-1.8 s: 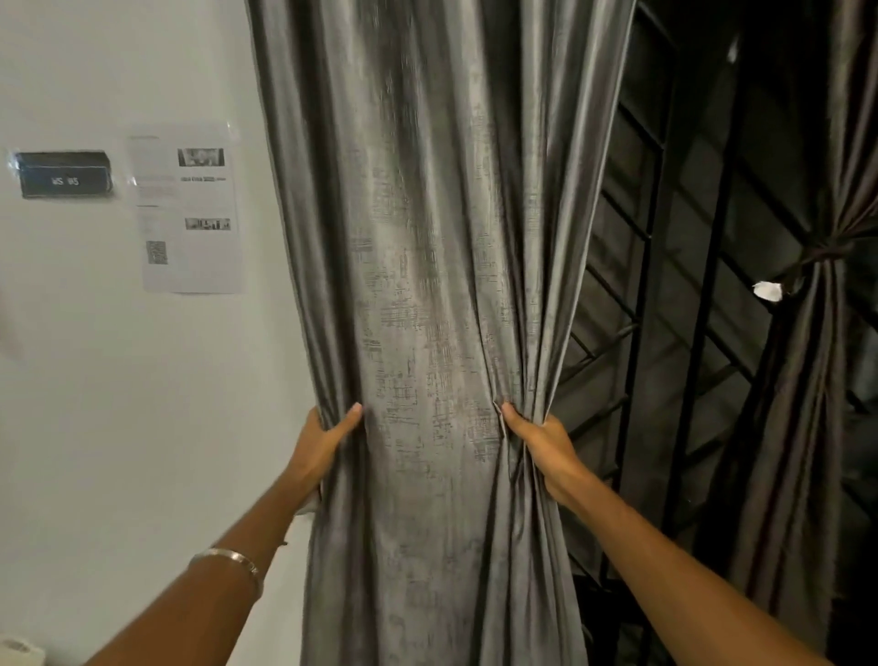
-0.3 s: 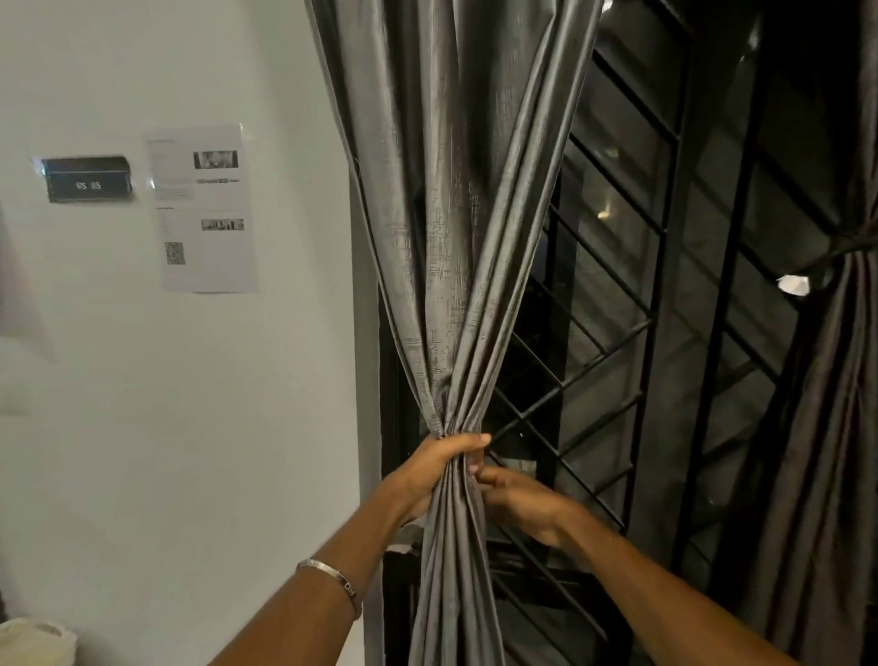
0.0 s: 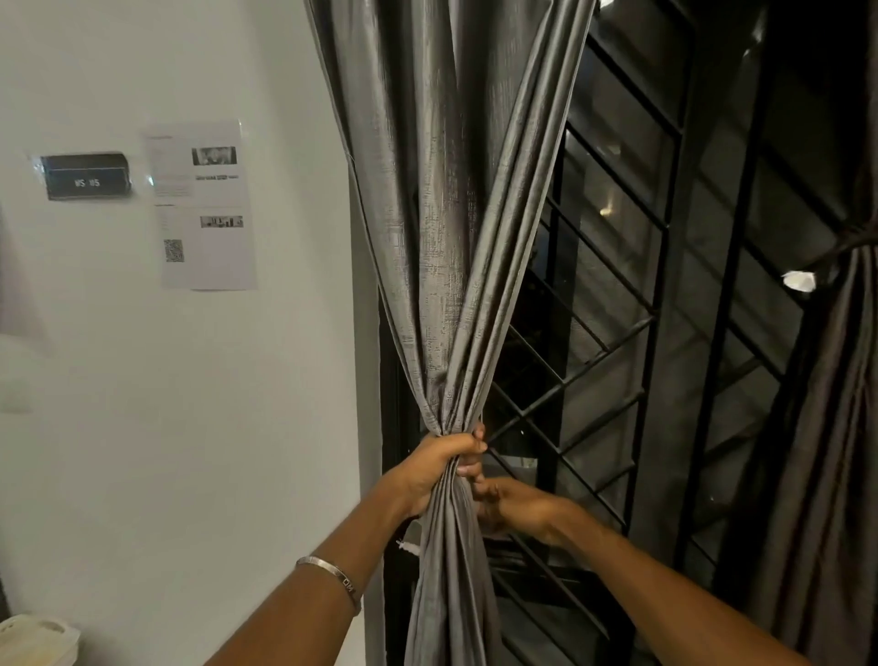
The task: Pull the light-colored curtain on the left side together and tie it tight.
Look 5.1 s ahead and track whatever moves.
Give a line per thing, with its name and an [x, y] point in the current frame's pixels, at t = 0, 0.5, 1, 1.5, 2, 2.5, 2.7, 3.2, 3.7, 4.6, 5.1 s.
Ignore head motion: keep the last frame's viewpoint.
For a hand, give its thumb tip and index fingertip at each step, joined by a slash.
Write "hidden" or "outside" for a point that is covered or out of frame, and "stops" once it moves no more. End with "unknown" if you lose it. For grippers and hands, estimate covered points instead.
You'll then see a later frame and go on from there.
light grey curtain: [443, 330] [443, 330] [447, 326] [449, 325] [456, 329] [456, 329] [462, 325] [466, 331] [466, 330] [467, 325] [460, 329]
grey fabric curtain tie: [409, 547] [483, 468] [481, 468] [468, 506] [472, 488] [466, 494] [474, 485] [453, 481] [465, 473] [468, 482] [455, 480]
left hand: [487, 448]/[484, 440] [475, 446]/[490, 449] [473, 441]/[472, 448] [477, 449]/[459, 468] [466, 494]/[453, 521] [461, 477]/[483, 491] [468, 473]/[497, 482] [467, 485]/[483, 476] [486, 507]/[476, 519] [471, 476]/[476, 483] [475, 486]/[478, 491]
right hand: [474, 511]/[454, 510] [484, 460]/[486, 466] [472, 470]/[486, 472] [457, 484]/[442, 496] [467, 480]/[456, 493] [482, 471]/[486, 485] [480, 491]/[485, 489] [457, 470]/[468, 461] [470, 453]/[484, 479] [476, 500]/[474, 510] [470, 476]/[466, 483]

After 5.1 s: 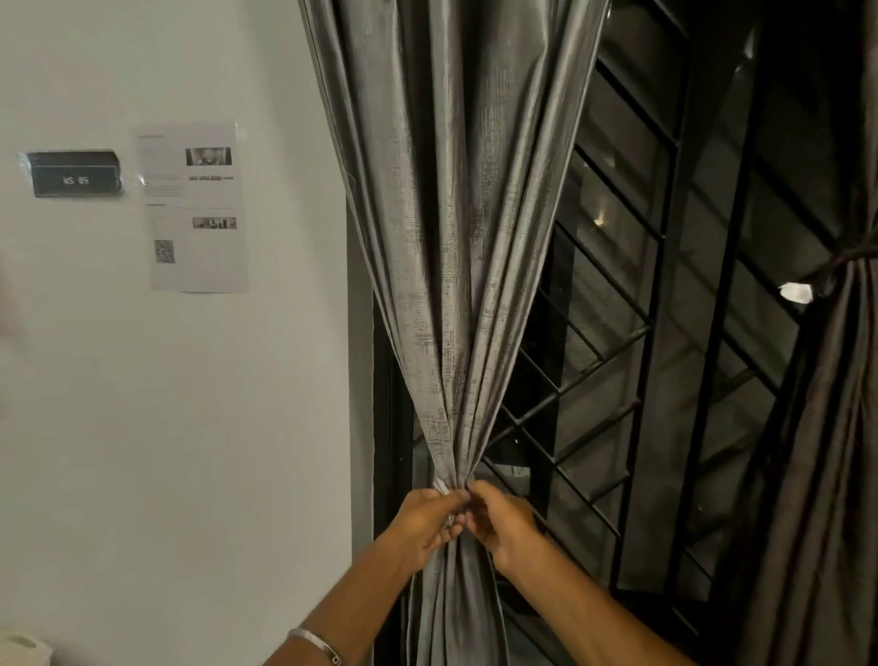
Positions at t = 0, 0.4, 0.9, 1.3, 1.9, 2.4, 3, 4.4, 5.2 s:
light grey curtain: [457, 336] [461, 336] [462, 341] [457, 341] [459, 340] [456, 340] [447, 335] [449, 435] outside
left hand: [470, 497]/[474, 502] [464, 501]/[470, 500] [452, 511]/[460, 502] [442, 511]/[455, 497] [447, 519]/[449, 519] [418, 524]/[423, 527] [448, 565]/[447, 535] outside outside
right hand: [465, 487]/[460, 494] [465, 502]/[472, 494] [460, 501]/[470, 482] [444, 508]/[441, 485] [472, 483]/[473, 487] [491, 455]/[489, 461] [415, 550]/[424, 522] outside outside

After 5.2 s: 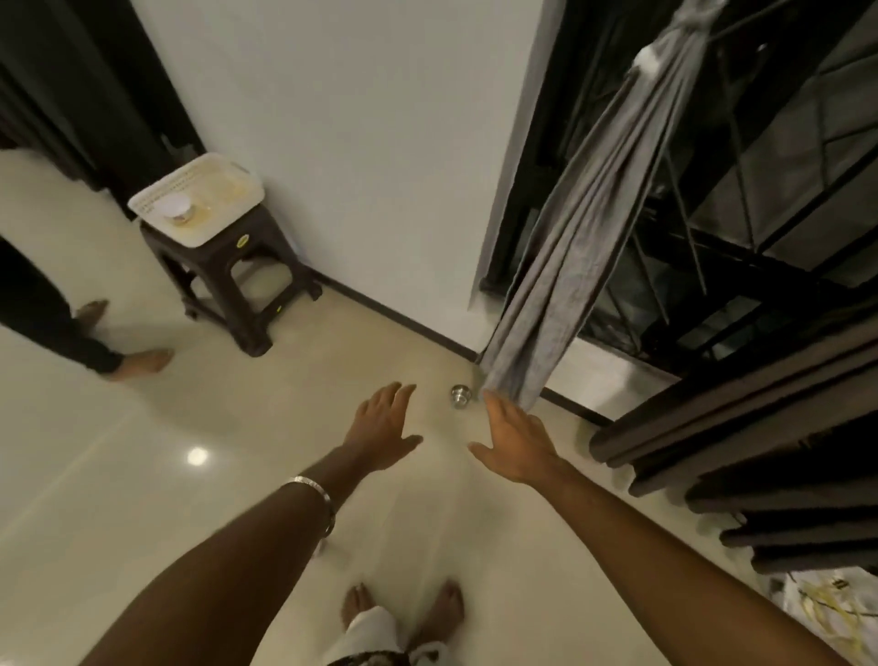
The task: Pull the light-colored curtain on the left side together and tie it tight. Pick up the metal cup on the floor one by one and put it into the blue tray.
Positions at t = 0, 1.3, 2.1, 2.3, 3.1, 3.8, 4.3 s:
tall steel tumbler: hidden [295, 541] [310, 541] [310, 519] [393, 478] [612, 623] outside
left hand: [422, 435]/[410, 380] [296, 559]/[275, 536] [310, 553]/[301, 535] [309, 531]/[302, 512] [384, 486]/[386, 469] [594, 622]/[610, 597] outside
right hand: [468, 440]/[486, 387] [314, 545]/[310, 515] [315, 552]/[312, 525] [313, 532]/[314, 504] [387, 498]/[402, 469] [594, 641]/[625, 623] outside

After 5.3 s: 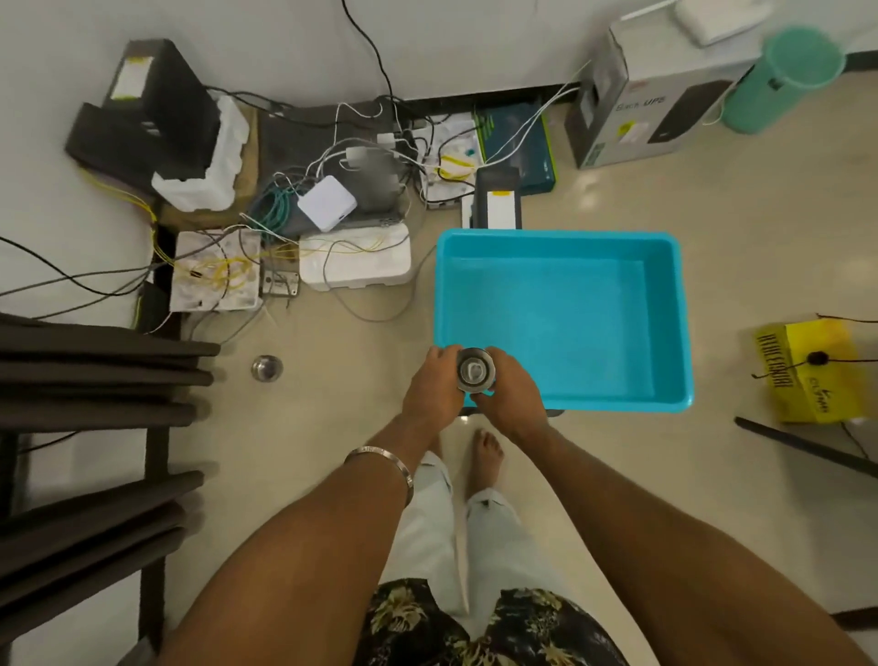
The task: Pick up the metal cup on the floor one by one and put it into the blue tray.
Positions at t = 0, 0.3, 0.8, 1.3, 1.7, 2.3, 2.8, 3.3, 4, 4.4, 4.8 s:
left hand: [469, 383]/[463, 354] [464, 376]/[467, 351] [466, 372]/[462, 351] [462, 379]/[452, 337] [436, 373]/[421, 325] [294, 522]/[232, 498] outside outside outside outside outside
right hand: [467, 393]/[476, 364] [473, 384]/[479, 357] [469, 380]/[473, 358] [481, 387]/[490, 338] [458, 361]/[460, 329] [324, 485]/[283, 445] outside outside outside outside outside

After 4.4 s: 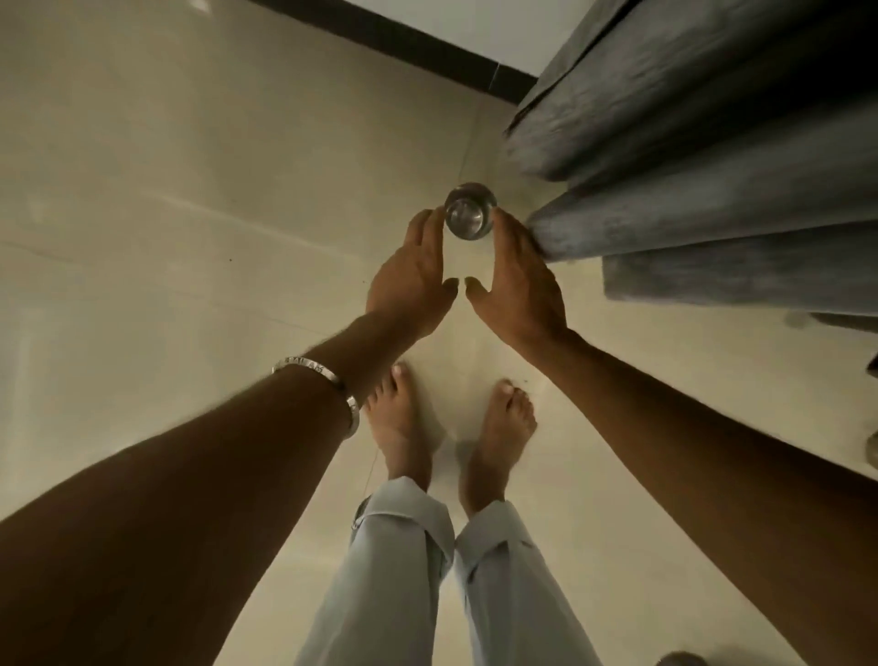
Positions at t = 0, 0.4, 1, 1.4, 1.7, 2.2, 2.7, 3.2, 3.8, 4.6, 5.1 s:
wide steel cup: [469, 211] [468, 213] [471, 227] [495, 287] [646, 486] hidden hidden hidden hidden outside outside
left hand: [454, 280]/[436, 207] [460, 254]/[437, 182] [466, 251]/[452, 207] [480, 324]/[469, 255] [616, 552]/[606, 422] unknown
right hand: [462, 279]/[497, 206] [458, 254]/[496, 189] [458, 260]/[495, 206] [470, 324]/[528, 248] [574, 520]/[697, 411] unknown

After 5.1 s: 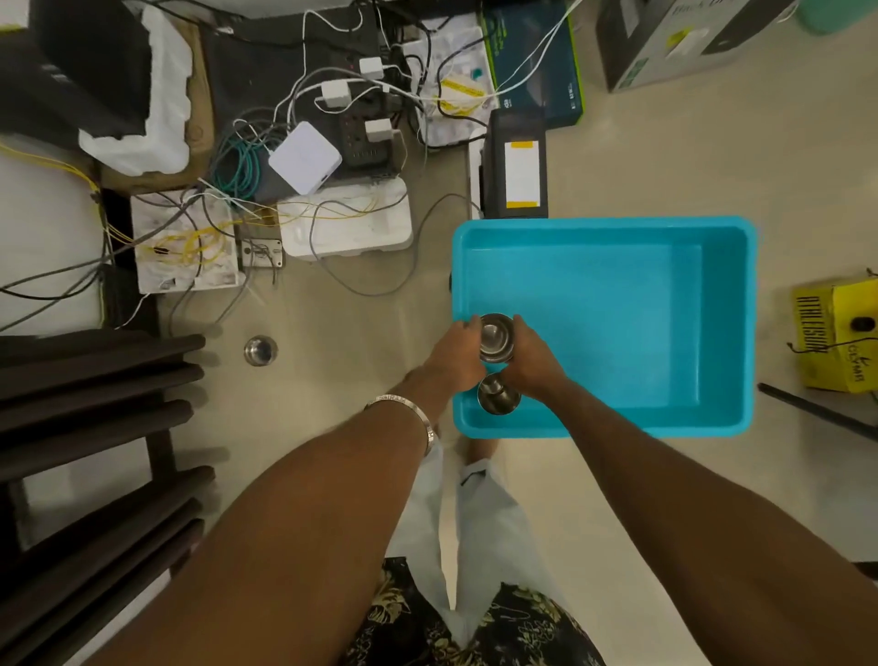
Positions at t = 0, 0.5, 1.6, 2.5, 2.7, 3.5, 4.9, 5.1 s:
wide steel cup: [494, 338] [496, 336] [456, 384] hidden hidden hidden hidden hidden
short steel cup: [259, 352] [259, 352] [259, 352] [259, 352] [259, 352] [260, 351] [147, 372] [168, 373]
left hand: [488, 370]/[483, 325] [494, 375]/[485, 323] [334, 422]/[273, 371] [160, 417]/[105, 402] [180, 389]/[134, 376] [272, 365]/[239, 354] [153, 400]/[114, 372] [170, 409]/[132, 368]
right hand: [484, 379]/[499, 331] [488, 380]/[509, 325] [344, 424]/[327, 350] [161, 410]/[125, 371] [186, 382]/[157, 351] [274, 360]/[248, 334] [147, 404]/[128, 351] [175, 410]/[157, 349]

